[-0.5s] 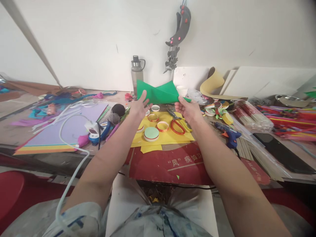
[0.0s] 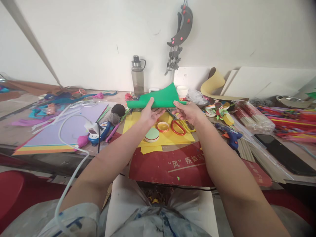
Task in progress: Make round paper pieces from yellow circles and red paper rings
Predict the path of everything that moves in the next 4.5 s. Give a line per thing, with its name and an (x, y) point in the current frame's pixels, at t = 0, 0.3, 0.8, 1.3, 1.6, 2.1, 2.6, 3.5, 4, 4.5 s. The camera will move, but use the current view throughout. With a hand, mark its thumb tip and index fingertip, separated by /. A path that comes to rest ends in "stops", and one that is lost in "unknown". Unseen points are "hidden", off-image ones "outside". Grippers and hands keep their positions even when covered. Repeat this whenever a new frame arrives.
green paper sheet: (162, 99) (160, 99) (159, 98) (158, 98) (157, 97) (157, 98) (157, 99) (156, 98) stops
left hand: (153, 93)/(156, 98) (153, 96)/(156, 99) (159, 98)/(158, 99) (162, 99)/(162, 102) (163, 101)/(160, 102) (164, 102)/(164, 106) (164, 105)/(162, 108) (165, 104)/(163, 106) (167, 106)/(163, 108) (163, 102)/(159, 105)
right hand: (170, 101)/(175, 106) (171, 102)/(175, 104) (169, 104)/(176, 104) (168, 104)/(176, 104) (166, 105)/(173, 105) (169, 105)/(177, 106) (168, 108)/(174, 108) (166, 105)/(175, 107) (165, 106)/(175, 108) (168, 99)/(175, 104)

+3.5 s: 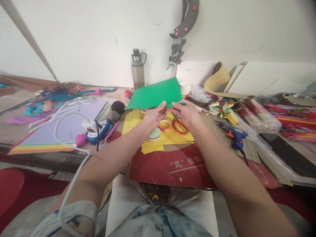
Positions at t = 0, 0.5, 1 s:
right hand: (168, 102)/(177, 105) (166, 103)/(177, 105) (170, 96)/(177, 102)

